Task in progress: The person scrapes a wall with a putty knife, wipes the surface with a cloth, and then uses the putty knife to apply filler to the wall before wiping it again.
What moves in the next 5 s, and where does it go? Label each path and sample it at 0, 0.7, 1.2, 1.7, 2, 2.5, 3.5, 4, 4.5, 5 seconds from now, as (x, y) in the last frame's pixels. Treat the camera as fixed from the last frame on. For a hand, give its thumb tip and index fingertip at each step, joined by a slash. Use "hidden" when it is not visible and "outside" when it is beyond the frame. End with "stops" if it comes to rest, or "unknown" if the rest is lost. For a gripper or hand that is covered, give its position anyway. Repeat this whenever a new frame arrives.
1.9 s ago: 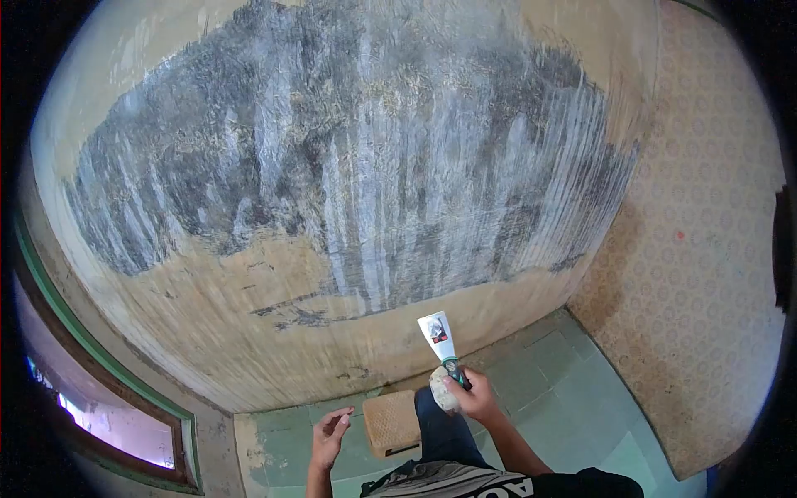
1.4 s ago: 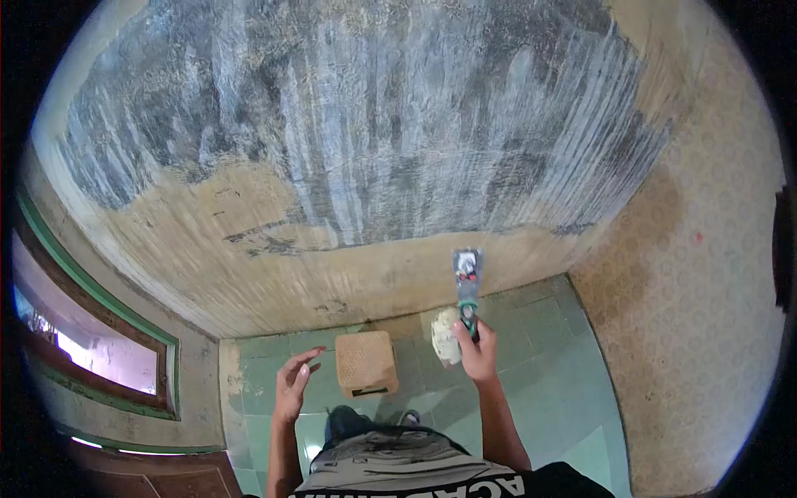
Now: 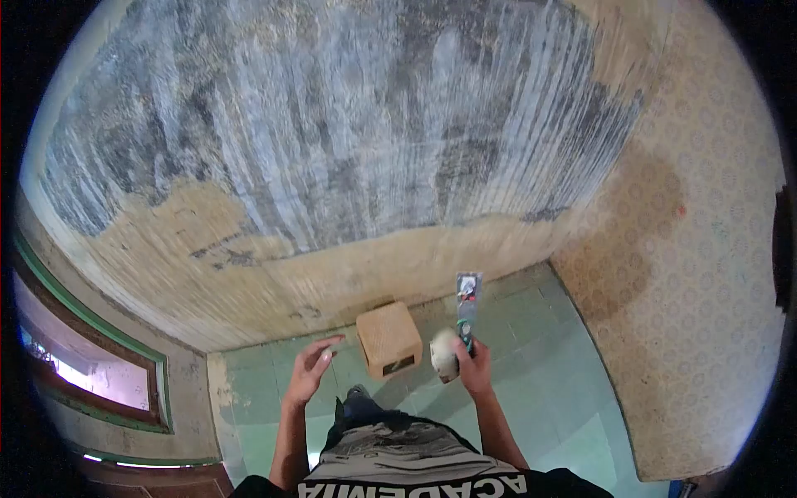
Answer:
putty knife with green and black handle: (466, 316) (462, 297) (448, 302) (451, 306) (447, 310) (424, 302) (386, 221) (387, 38) outside outside
white cloth: (445, 355) (450, 335) (437, 344) (439, 347) (436, 350) (421, 342) (378, 254) (363, 69) outside outside
left hand: (330, 353)/(338, 341) (349, 351)/(356, 344) (325, 373)/(332, 363) (332, 368)/(341, 359) (333, 369)/(339, 359) (347, 357)/(349, 347) (379, 257)/(379, 248) (368, 59)/(371, 69) outside outside
right hand: (454, 341)/(450, 343) (458, 319)/(458, 326) (442, 328)/(443, 333) (445, 331)/(446, 335) (442, 334)/(442, 338) (424, 325)/(423, 326) (385, 244)/(385, 241) (377, 39)/(374, 55) outside outside

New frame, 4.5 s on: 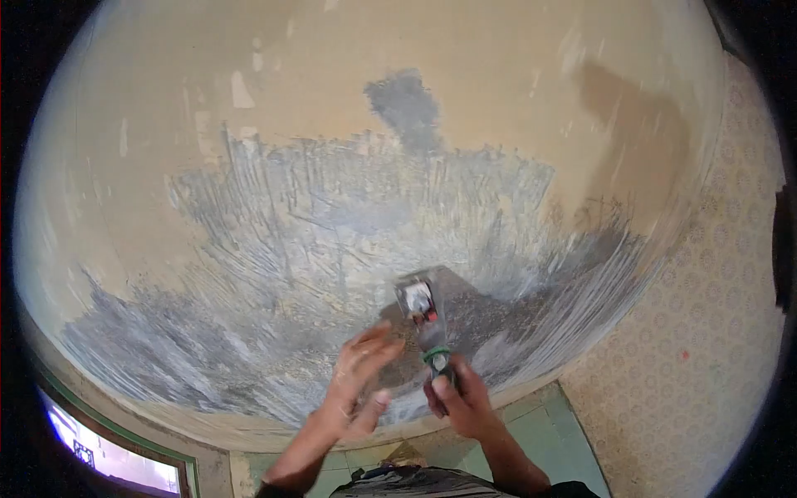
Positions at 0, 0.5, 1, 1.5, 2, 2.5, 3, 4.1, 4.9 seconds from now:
putty knife with green and black handle: (432, 336) (447, 265) (444, 261) (460, 263) (449, 260) (434, 252) (431, 246) (429, 248) (422, 242)
white cloth: (397, 387) (370, 318) (363, 315) (414, 315) (408, 306) (390, 307) (388, 303) (386, 308) (380, 295)
left hand: (379, 383)/(380, 338) (366, 300)/(450, 248) (364, 289)/(436, 253) (427, 282)/(482, 244) (435, 272)/(469, 236) (406, 269)/(452, 230) (393, 264)/(452, 223) (386, 272)/(450, 219) (377, 269)/(446, 216)
right hand: (433, 382)/(429, 373) (476, 326)/(463, 253) (471, 342)/(463, 252) (499, 385)/(469, 355) (541, 367)/(465, 338) (610, 369)/(475, 353) (597, 370)/(476, 348) (654, 388)/(492, 344) (610, 375)/(485, 329)

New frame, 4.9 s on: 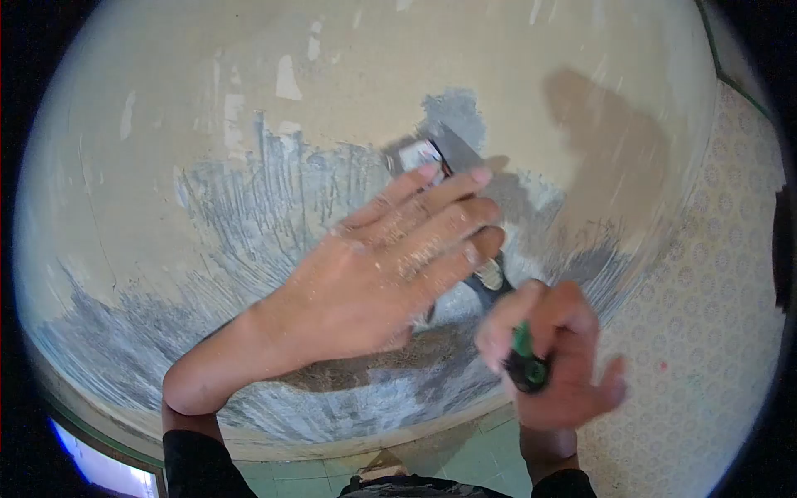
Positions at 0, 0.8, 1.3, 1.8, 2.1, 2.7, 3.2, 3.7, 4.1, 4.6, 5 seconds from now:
putty knife with green and black handle: (483, 264) (490, 268) (483, 271) (473, 258) (482, 261) (480, 258) (474, 256) (474, 250) (480, 250) stops
white cloth: (426, 314) (430, 320) (424, 322) (421, 308) (422, 314) (423, 312) (421, 304) (415, 303) (417, 303) stops
left hand: (418, 287)/(497, 239) (421, 294)/(504, 244) (409, 294)/(497, 244) (411, 282)/(491, 238) (415, 283)/(494, 239) (411, 272)/(492, 228) (407, 270)/(490, 229) (407, 271)/(490, 232) (397, 264)/(484, 220) (400, 252)/(487, 208) (407, 262)/(498, 216)
right hand: (655, 368)/(539, 343) (667, 368)/(553, 341) (651, 375)/(546, 349) (639, 363)/(526, 336) (649, 363)/(547, 339) (641, 358)/(541, 324) (620, 361)/(536, 330) (641, 371)/(546, 337) (620, 351)/(538, 319) (649, 357)/(562, 316) (644, 360)/(564, 318)

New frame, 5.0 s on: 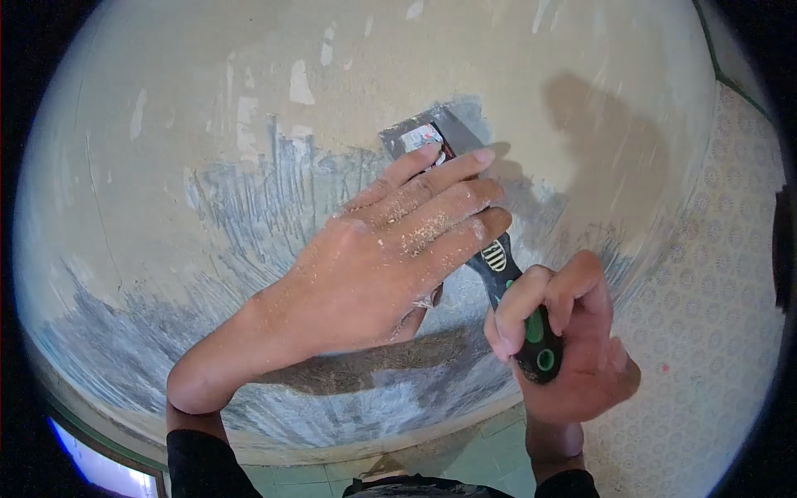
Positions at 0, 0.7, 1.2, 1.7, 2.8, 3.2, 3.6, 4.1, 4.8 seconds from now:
putty knife with green and black handle: (487, 245) (481, 237) (473, 233) (486, 232) (488, 233) (495, 242) (488, 223) (491, 233) (485, 228)
white cloth: (430, 298) (428, 291) (425, 285) (430, 286) (428, 289) (431, 288) (427, 273) (432, 278) (426, 280)
left hand: (417, 264)/(504, 218) (413, 268)/(496, 218) (413, 256)/(494, 214) (417, 252)/(504, 209) (417, 249)/(504, 205) (416, 247)/(504, 205) (416, 240)/(498, 200) (421, 246)/(506, 208) (414, 246)/(497, 205)
right hand: (647, 350)/(569, 315) (619, 333)/(548, 305) (600, 320)/(533, 302) (642, 327)/(564, 300) (684, 342)/(571, 303) (669, 344)/(572, 311) (677, 314)/(560, 291) (667, 324)/(550, 295) (686, 331)/(551, 293)

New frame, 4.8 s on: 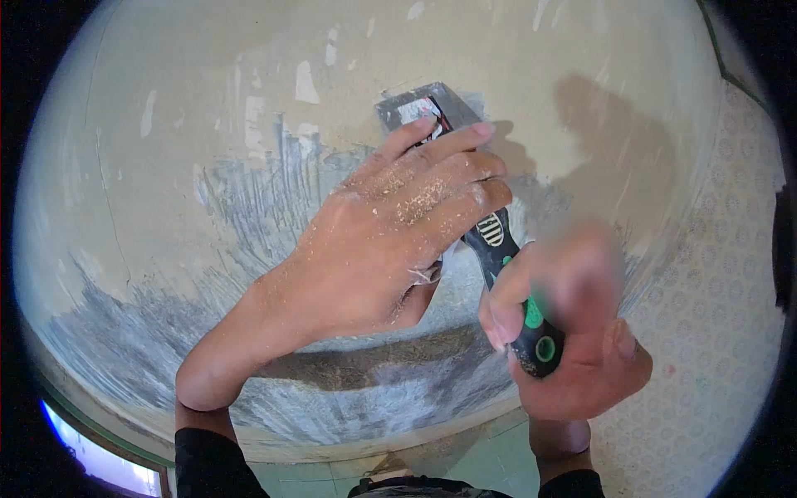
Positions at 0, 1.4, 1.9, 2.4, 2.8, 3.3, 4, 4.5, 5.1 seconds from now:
putty knife with green and black handle: (484, 222) (495, 212) (472, 214) (490, 217) (475, 211) (482, 219) (487, 232) (459, 403) (469, 366)
white cloth: (428, 274) (435, 270) (422, 265) (435, 267) (423, 262) (430, 266) (428, 279) (415, 311) (401, 347)
left hand: (418, 241)/(498, 201) (426, 241)/(516, 187) (424, 243)/(504, 193) (419, 239)/(504, 193) (406, 236)/(496, 187) (410, 243)/(500, 196) (416, 256)/(510, 204) (337, 431)/(329, 407) (384, 357)/(376, 313)
right hand: (684, 323)/(551, 287) (687, 330)/(593, 293) (629, 328)/(557, 288) (640, 307)/(572, 281) (624, 331)/(557, 289) (629, 321)/(553, 286) (556, 333)/(539, 301) (454, 419)/(457, 418) (435, 384)/(439, 374)

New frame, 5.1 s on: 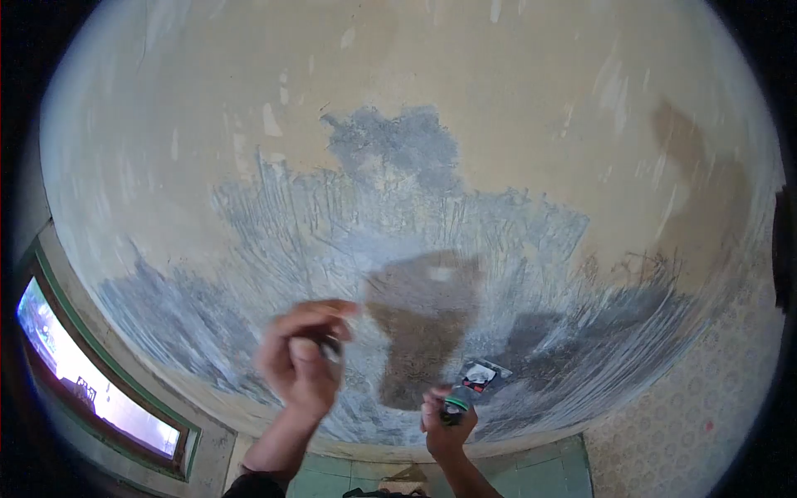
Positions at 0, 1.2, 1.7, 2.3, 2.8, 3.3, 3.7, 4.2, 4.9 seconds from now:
putty knife with green and black handle: (466, 392) (468, 410) (490, 419) (504, 425) (517, 426) (518, 422) (523, 423) (508, 428) (451, 374)
white cloth: (329, 347) (302, 361) (401, 181) (440, 230) (424, 193) (542, 205) (565, 246) (505, 363) (390, 422)
left hand: (299, 349)/(322, 315) (300, 382)/(301, 370) (401, 223)/(446, 172) (415, 270)/(463, 236) (414, 250)/(453, 207) (517, 255)/(571, 220) (524, 286)/(574, 256) (489, 387)/(509, 357) (395, 402)/(387, 399)
right hand: (425, 402)/(433, 393) (454, 427)/(453, 422) (477, 432)/(475, 433) (492, 439)/(489, 438) (504, 440)/(500, 436) (509, 435)/(504, 432) (520, 440)/(525, 433) (508, 445)/(511, 433) (438, 407)/(447, 384)

